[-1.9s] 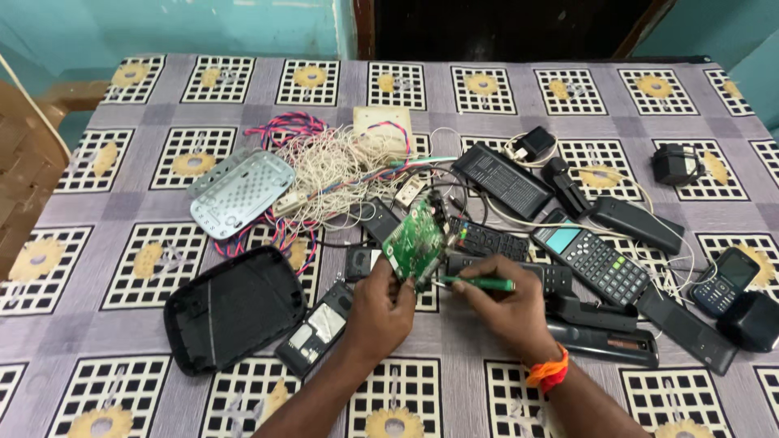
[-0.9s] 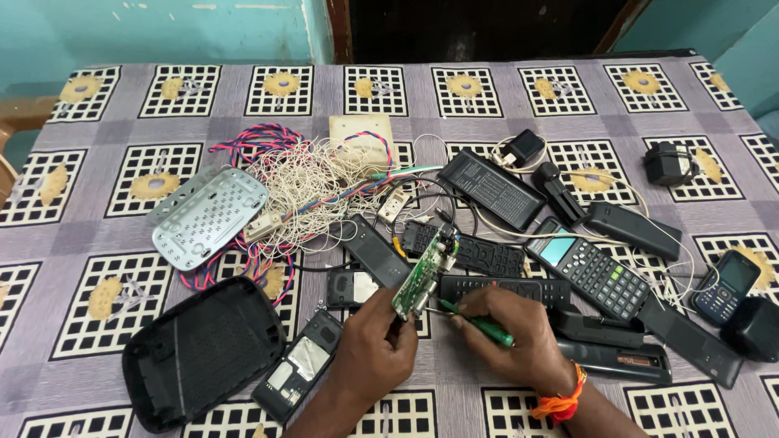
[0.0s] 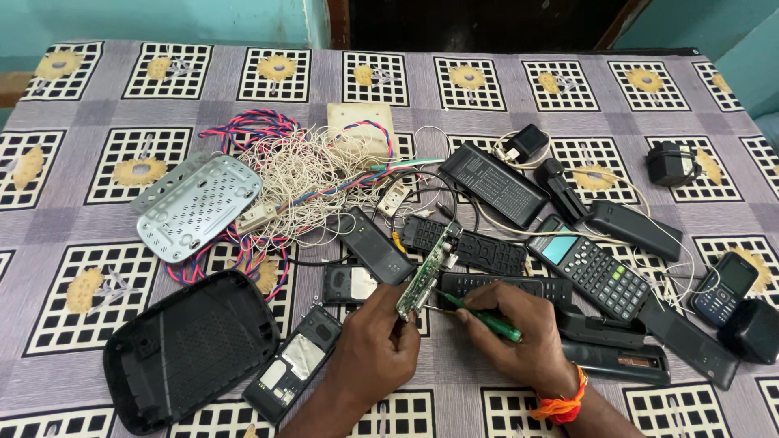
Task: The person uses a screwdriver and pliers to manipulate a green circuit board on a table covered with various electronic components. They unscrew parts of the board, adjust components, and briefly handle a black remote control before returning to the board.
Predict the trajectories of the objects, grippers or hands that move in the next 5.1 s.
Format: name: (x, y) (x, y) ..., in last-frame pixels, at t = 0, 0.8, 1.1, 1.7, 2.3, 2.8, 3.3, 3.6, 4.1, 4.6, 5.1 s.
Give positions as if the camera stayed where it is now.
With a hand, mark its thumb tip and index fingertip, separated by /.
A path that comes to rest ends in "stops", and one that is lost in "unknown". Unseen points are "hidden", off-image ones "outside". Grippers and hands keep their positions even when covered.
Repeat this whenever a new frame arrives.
left hand: (405, 321)/(413, 291) (407, 320)/(409, 307) (406, 319)/(411, 303) (405, 319)/(410, 305) (401, 322)/(404, 317) (404, 321)/(405, 315) (402, 321)/(406, 314) (401, 320)/(401, 319) (400, 322)/(399, 323) (399, 321)/(399, 321) (402, 318)/(401, 317)
right hand: (464, 315)/(473, 310) (465, 316)/(474, 313) (463, 317)/(472, 312) (462, 319)/(470, 313) (461, 317)/(469, 314) (461, 311)/(471, 311) (456, 326)/(466, 327) (456, 320)/(465, 319) stops

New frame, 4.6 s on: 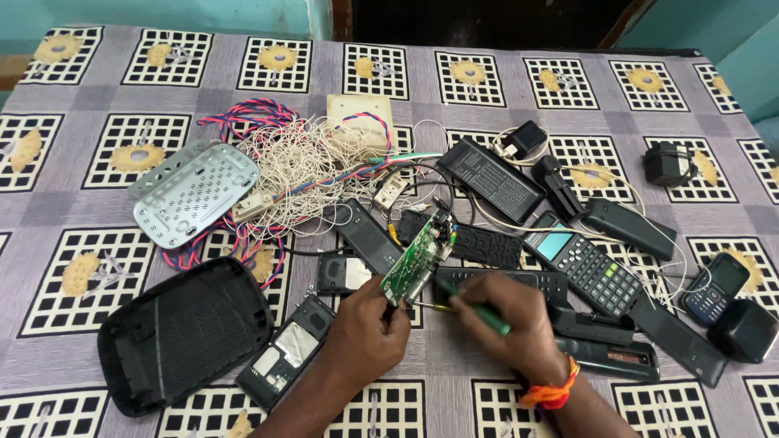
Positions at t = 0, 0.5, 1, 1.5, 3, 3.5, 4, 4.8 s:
green circuit board: (416, 258) (417, 257) (414, 256) (401, 247) (381, 367) (387, 364) (394, 376) (410, 417)
green-handled screwdriver: (475, 308) (475, 311) (476, 307) (515, 297) (496, 381) (478, 399) (491, 403) outside
left hand: (397, 310)/(397, 310) (400, 307)/(399, 306) (395, 307)/(399, 300) (393, 292)/(397, 297) outside/(421, 403) outside/(411, 416) outside/(412, 420) outside/(411, 425)
right hand: (455, 310)/(464, 309) (454, 311)/(464, 306) (458, 314)/(464, 310) (490, 283)/(495, 274) (469, 384)/(459, 367) (451, 403)/(448, 369) (458, 398)/(457, 370) (453, 427)/(454, 417)

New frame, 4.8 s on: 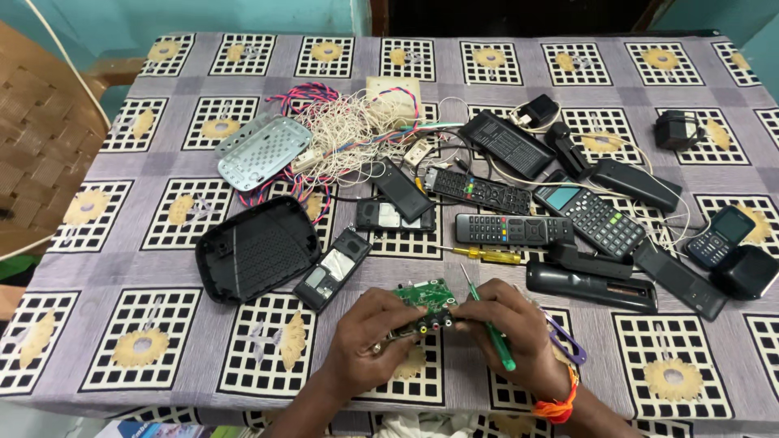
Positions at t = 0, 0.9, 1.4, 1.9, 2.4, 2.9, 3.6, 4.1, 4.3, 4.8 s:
green circuit board: (421, 309) (414, 322) (412, 317) (417, 316) (413, 305) (405, 299) (406, 295) stops
green-handled screwdriver: (494, 333) (502, 348) (498, 375) (494, 365) (560, 334) (506, 353) (512, 332) (503, 339) (500, 337) (496, 341)
left hand: (410, 341)/(421, 311) (412, 343)/(421, 309) (408, 343)/(424, 312) (419, 355)/(434, 326) (407, 342)/(426, 318) (408, 332)/(417, 305) (402, 339)/(427, 314) (407, 324)/(415, 299) stops
right hand: (458, 321)/(457, 307) (470, 347)/(473, 332) (456, 359)/(463, 349) (455, 351)/(458, 342) (509, 321)/(504, 321) (474, 343)/(464, 333) (477, 318)/(476, 308) (465, 329)/(464, 315) (463, 327)/(461, 314) (463, 331)/(457, 315)

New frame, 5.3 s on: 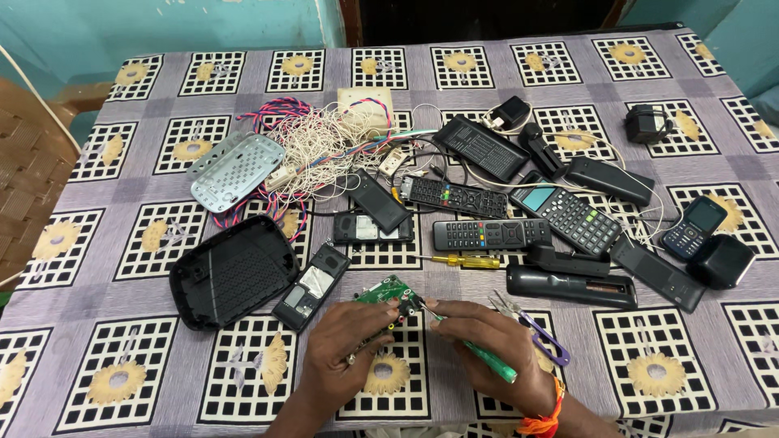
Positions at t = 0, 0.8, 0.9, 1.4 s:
green circuit board: (386, 304) (370, 309) stops
green-handled screwdriver: (480, 350) (476, 320) (468, 319) (448, 279)
left hand: (387, 341)/(394, 317) (403, 358)/(415, 327) (416, 366)/(417, 324) (334, 314)/(348, 286)
right hand: (450, 339)/(441, 327) (463, 321)/(449, 296) (451, 328)/(444, 289) (438, 326)/(435, 289)

